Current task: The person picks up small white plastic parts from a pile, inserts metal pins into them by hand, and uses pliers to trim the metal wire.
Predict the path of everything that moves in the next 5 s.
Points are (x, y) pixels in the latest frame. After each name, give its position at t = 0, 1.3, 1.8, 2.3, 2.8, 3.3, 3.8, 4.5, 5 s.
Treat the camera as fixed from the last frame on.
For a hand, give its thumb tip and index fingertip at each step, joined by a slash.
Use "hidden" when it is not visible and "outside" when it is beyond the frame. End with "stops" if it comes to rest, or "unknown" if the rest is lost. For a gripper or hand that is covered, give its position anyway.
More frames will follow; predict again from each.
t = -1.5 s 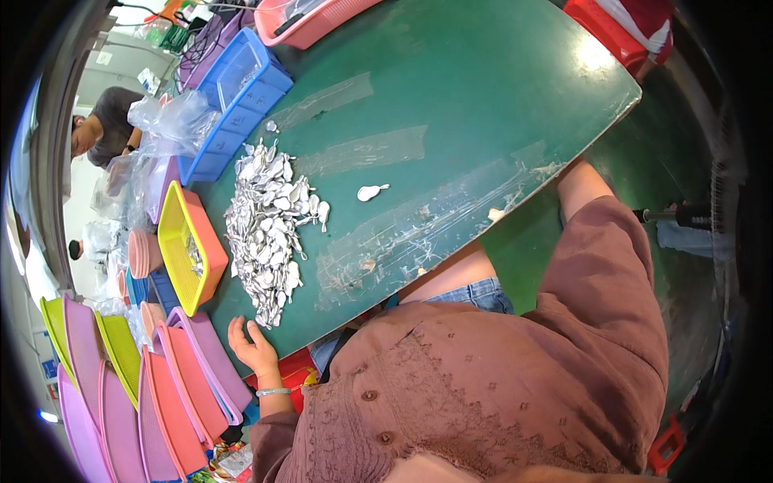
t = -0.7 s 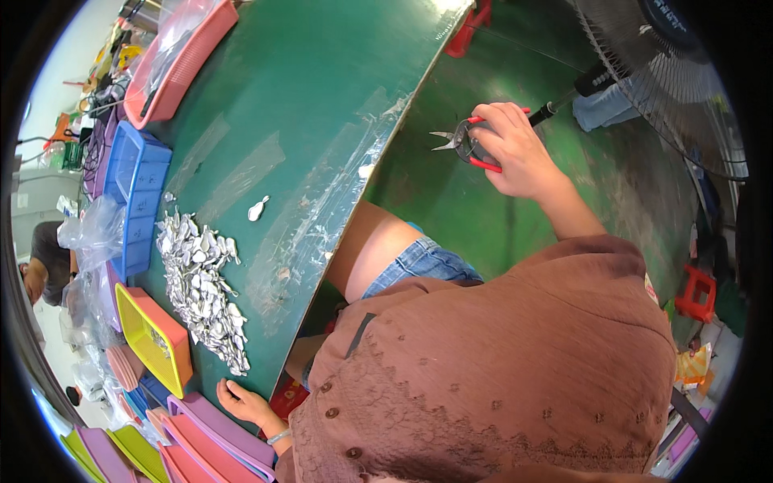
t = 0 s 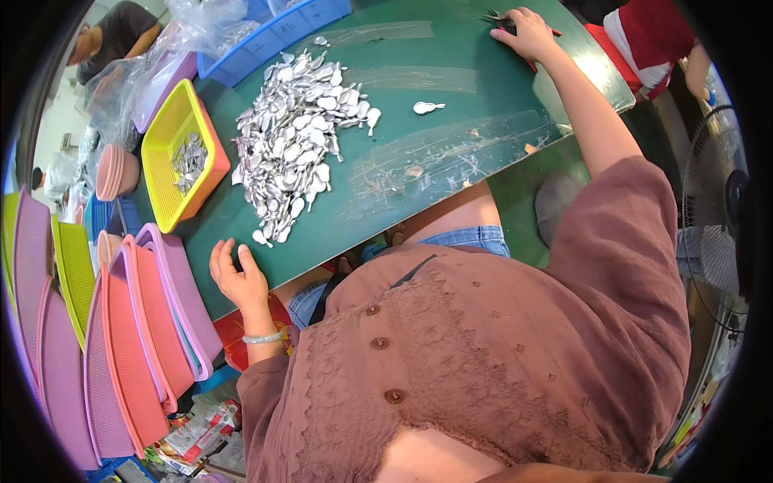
red-handled pliers: (517, 25) (478, 34) stops
small white teardrop-shaped part: hidden hidden (295, 180) (291, 187) (289, 194) (281, 212) (282, 227) (284, 222) (282, 217)
left hand: (241, 250)/(231, 242) (271, 228)/(267, 215) (278, 190)/(292, 185) (273, 192)/(288, 196) (277, 198)/(286, 183) (265, 206)/(274, 198) (274, 205)/(282, 196) (279, 193)/(288, 184) (269, 198)/(277, 190)
right hand: (496, 33)/(514, 21) (339, 156)/(328, 149) (311, 174)/(307, 164) (307, 181)/(305, 178) (310, 191)/(296, 175) (333, 188)/(332, 171) (325, 169)/(324, 161) (307, 182)/(304, 187) (345, 160)/(341, 149)

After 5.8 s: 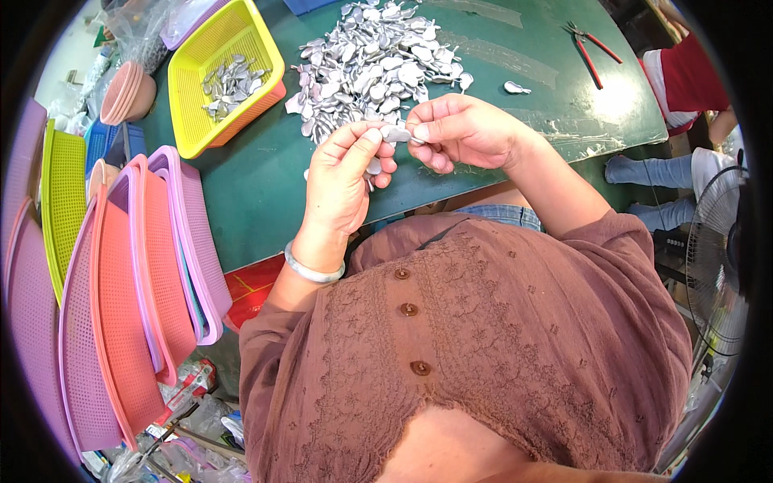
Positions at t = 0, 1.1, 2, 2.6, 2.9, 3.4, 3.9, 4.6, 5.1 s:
small white teardrop-shaped part: (395, 133) (363, 167) hidden hidden hidden hidden hidden hidden hidden
small white teardrop-shaped part: hidden hidden (399, 136) (349, 169) (359, 179) (368, 181) (370, 176) hidden hidden
small white teardrop-shaped part: hidden hidden hidden hidden (388, 126) (387, 135) (381, 143) hidden hidden
left hand: (371, 133)/(382, 127) (355, 142)/(362, 132) (371, 135)/(382, 124) (333, 141)/(345, 134) (358, 140)/(370, 142) (369, 141)/(381, 132) (362, 142)/(378, 127) (357, 153)/(361, 143) (373, 148)/(380, 148)
right hand: (416, 130)/(416, 140) (415, 134)/(421, 122) (414, 140)/(410, 127) (407, 128)/(401, 119) (414, 122)/(408, 115) (414, 136)/(405, 129) (415, 138)/(406, 128) (413, 142)/(401, 133) (405, 143)/(407, 142)

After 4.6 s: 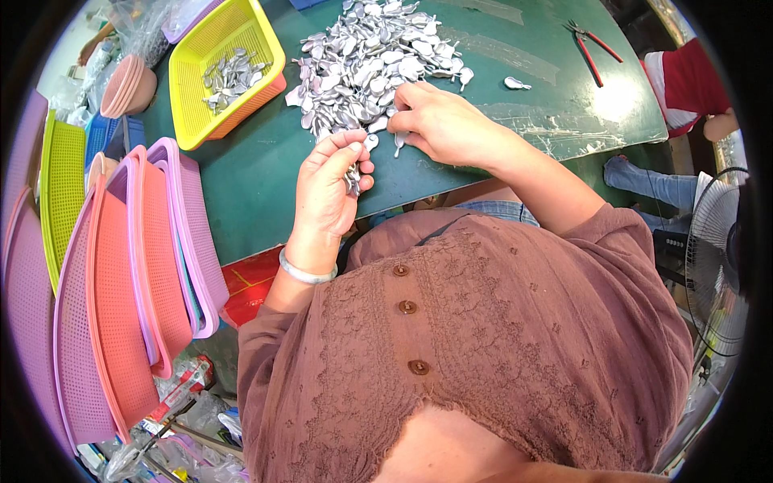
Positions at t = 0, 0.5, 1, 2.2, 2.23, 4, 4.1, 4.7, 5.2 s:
small white teardrop-shaped part: (400, 140) (397, 143) (393, 136) (374, 175) (374, 175) hidden hidden hidden hidden
small white teardrop-shaped part: hidden hidden hidden hidden hidden (389, 133) (390, 136) (388, 139) (368, 143)
left hand: (357, 145)/(362, 135) (373, 140)/(381, 140) (367, 136)/(375, 128) (372, 136)/(386, 142) (373, 137)/(386, 141) (358, 139)/(363, 133) (368, 136)/(373, 131) (362, 133)/(372, 128) (339, 129)/(352, 123)
right hand: (414, 135)/(402, 126) (405, 136)/(407, 135) (411, 133)/(398, 123) (418, 139)/(420, 132) (418, 139)/(420, 132) (401, 127)/(396, 128) (398, 130)/(395, 134) (404, 123)/(393, 131) (395, 145)/(388, 136)

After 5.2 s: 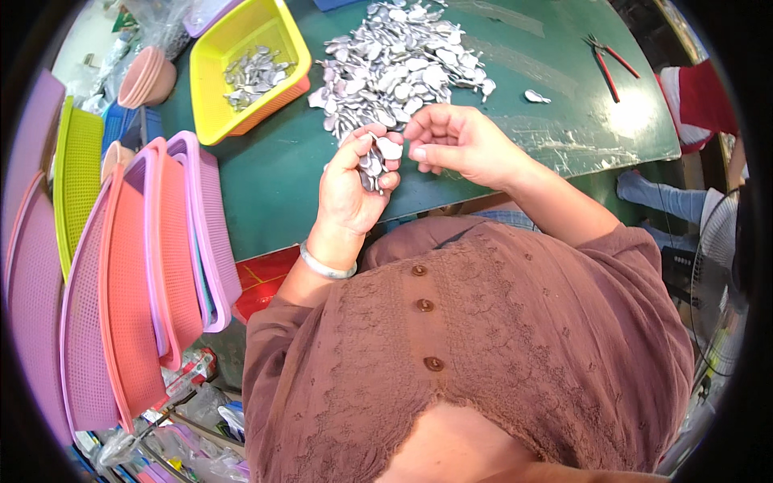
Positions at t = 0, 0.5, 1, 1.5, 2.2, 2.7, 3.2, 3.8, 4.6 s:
small white teardrop-shaped part: hidden hidden (412, 112) (407, 133) (399, 143) hidden hidden hidden hidden
small white teardrop-shaped part: hidden hidden hidden hidden hidden hidden hidden (381, 133) (368, 159)
left hand: (361, 133)/(374, 128) (202, 48)/(212, 41) (363, 117)/(372, 112) (379, 126)/(393, 123) (362, 132)/(373, 127) (417, 164)/(408, 140) (404, 174)/(417, 149) (352, 135)/(377, 142) (358, 158)/(374, 147)
right hand: (416, 151)/(410, 142) (417, 120)/(413, 105) (426, 114)/(421, 116) (433, 131)/(419, 127) (417, 128)/(411, 118) (421, 148)/(405, 133) (388, 108)/(390, 94) (409, 131)/(405, 119) (415, 139)/(407, 126)

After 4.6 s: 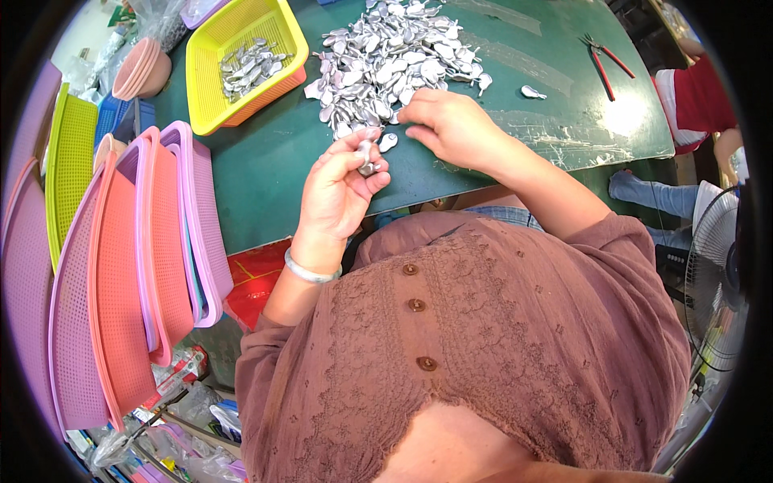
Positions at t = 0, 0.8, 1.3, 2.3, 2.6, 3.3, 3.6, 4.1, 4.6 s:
small white teardrop-shaped part: hidden (390, 148) (410, 156) (333, 213) (357, 209) hidden hidden hidden hidden
small white teardrop-shaped part: hidden hidden hidden (364, 167) (368, 171) (368, 168) (331, 190) hidden hidden
small white teardrop-shaped part: hidden hidden hidden hidden (369, 156) (369, 156) (369, 156) (369, 162) (384, 164)
left hand: (355, 149)/(371, 138) (380, 154)/(384, 149) (372, 164)/(378, 159) (325, 187)/(336, 180) (353, 170)/(363, 177) (363, 179)/(362, 152) (315, 177)/(333, 170) (348, 167)/(358, 168) (359, 150)/(369, 152)
right hand: (412, 132)/(404, 119) (410, 147)/(410, 136) (424, 162)/(420, 143) (390, 164)/(390, 159) (397, 165)/(395, 160) (399, 170)/(394, 163) (391, 161)/(385, 149) (388, 167)/(384, 159) (400, 164)/(390, 147)

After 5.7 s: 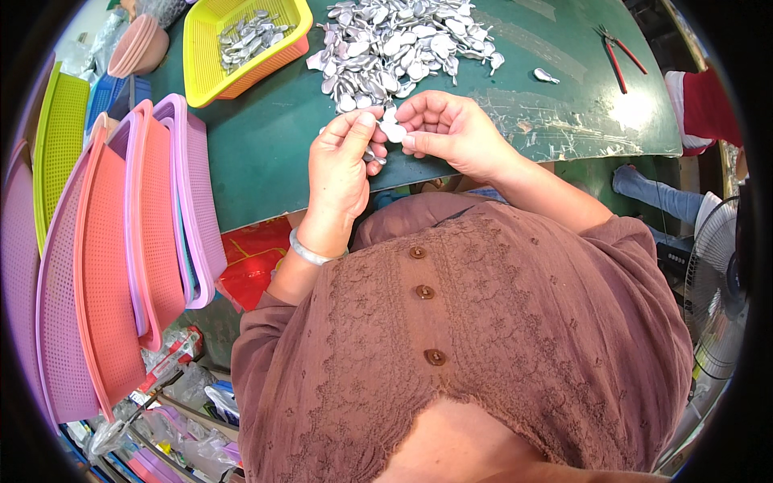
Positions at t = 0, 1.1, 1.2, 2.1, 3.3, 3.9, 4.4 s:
small white teardrop-shaped part: (394, 132) (353, 143) (352, 148) hidden hidden hidden hidden
small white teardrop-shaped part: hidden hidden hidden hidden hidden (396, 79) (404, 95)
left hand: (368, 114)/(379, 114) (330, 125)/(342, 121) (329, 125)/(342, 124) (379, 115)/(390, 116) (229, 56)/(249, 48) (303, 39)/(309, 30) (375, 85)/(385, 80)
right hand: (406, 138)/(397, 120) (406, 122)/(405, 107) (401, 127)/(407, 111) (422, 115)/(415, 127) (416, 106)/(411, 92) (409, 84)/(403, 85) (428, 93)/(417, 100)

